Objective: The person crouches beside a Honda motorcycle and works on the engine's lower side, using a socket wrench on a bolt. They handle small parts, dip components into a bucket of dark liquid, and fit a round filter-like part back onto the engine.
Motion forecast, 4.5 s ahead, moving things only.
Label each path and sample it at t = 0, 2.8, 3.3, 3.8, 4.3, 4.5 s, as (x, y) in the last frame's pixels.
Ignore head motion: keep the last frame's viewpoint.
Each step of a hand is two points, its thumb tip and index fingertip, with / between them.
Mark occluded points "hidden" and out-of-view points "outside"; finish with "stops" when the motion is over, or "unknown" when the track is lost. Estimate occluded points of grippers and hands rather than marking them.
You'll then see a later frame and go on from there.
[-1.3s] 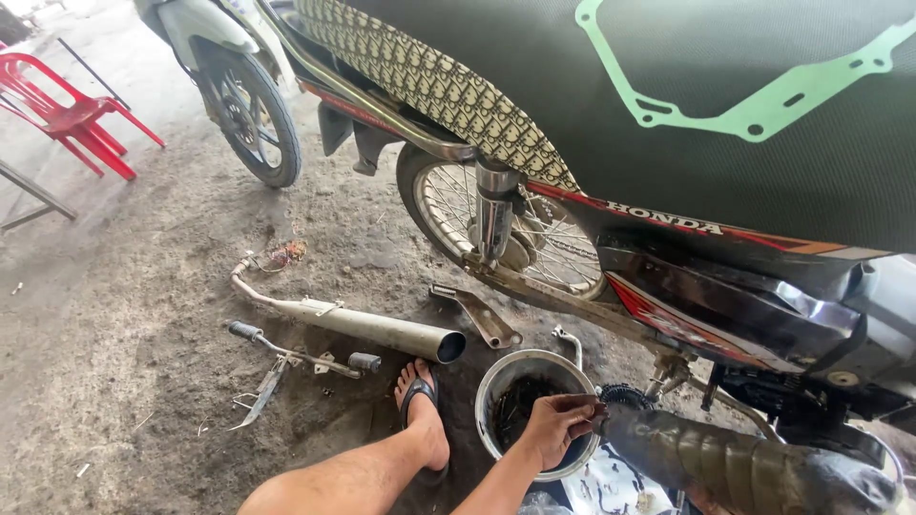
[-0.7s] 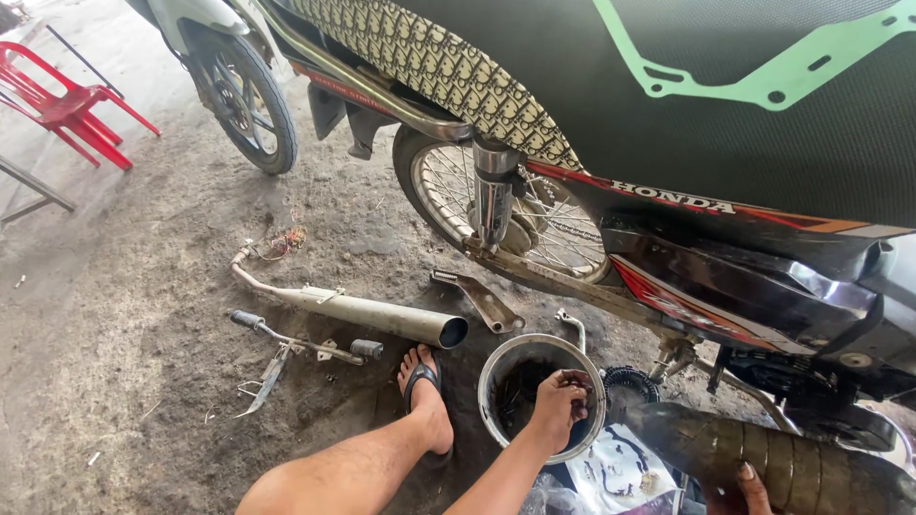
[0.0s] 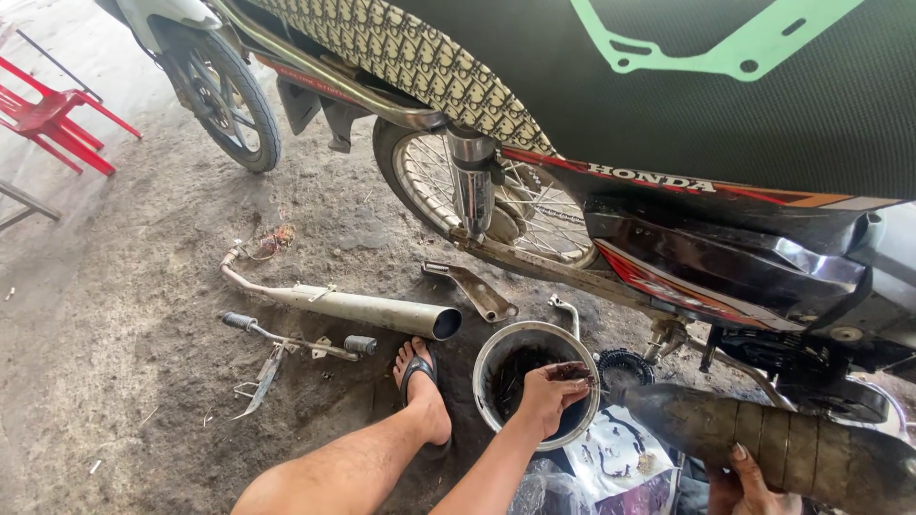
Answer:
dirty plastic bottle: (773, 442) outside stops
round metal pot: (535, 383) (521, 387) (592, 450) (606, 467) (638, 473) (623, 473)
left hand: (581, 382)/(582, 369) (489, 349)/(481, 338) (562, 385)/(556, 379) (597, 395)/(591, 387) (650, 400)/(638, 381) (629, 441)/(622, 441)
right hand: (738, 447)/(773, 424) outside outside outside outside outside

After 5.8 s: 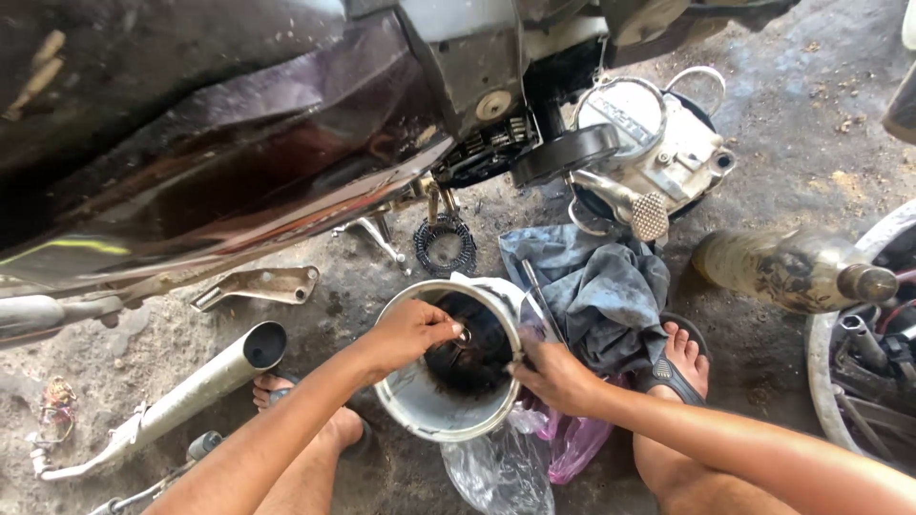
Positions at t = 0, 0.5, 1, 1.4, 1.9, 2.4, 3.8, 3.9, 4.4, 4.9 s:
round metal pot: (447, 359) (419, 371) stops
small oily nut and washers: (464, 335) (515, 331) (544, 303) (538, 284) (571, 272) (574, 269) (571, 249) (569, 246) (503, 213) (498, 193)
left hand: (460, 333)/(456, 338) (518, 336)/(504, 333) (554, 302)/(538, 299) (523, 250)/(553, 243) (560, 259)/(578, 214) (566, 257)/(581, 217) (551, 236)/(569, 230) (541, 236)/(549, 236) (564, 209)/(513, 202) (552, 196)/(493, 173)
right hand: (512, 370)/(520, 362) (525, 342)/(518, 330) (560, 309)/(560, 313) (609, 284)/(607, 269) (607, 286)/(603, 263) (586, 299)/(587, 258) (584, 273)/(588, 228) (588, 261)/(598, 229) (590, 196)/(607, 179) (587, 182)/(615, 172)

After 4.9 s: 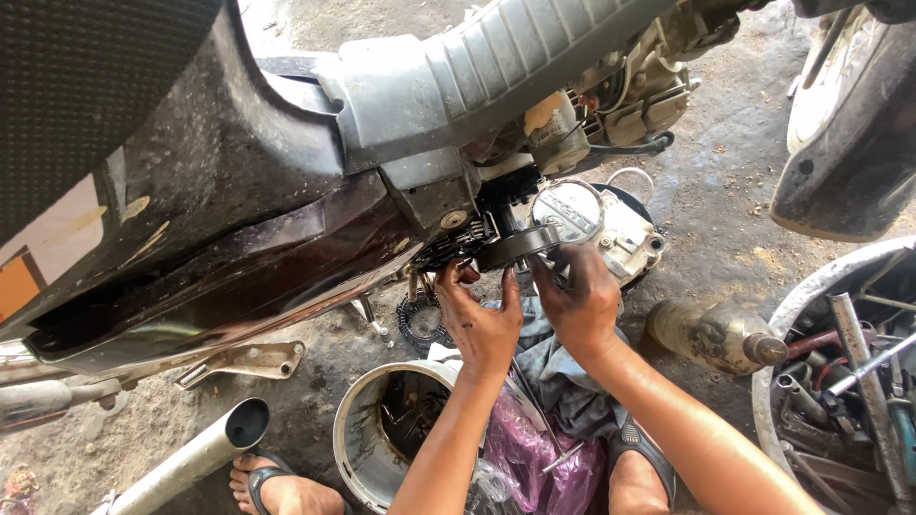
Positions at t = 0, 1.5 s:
right hand: (537, 262)/(558, 255) (516, 274)/(530, 268)

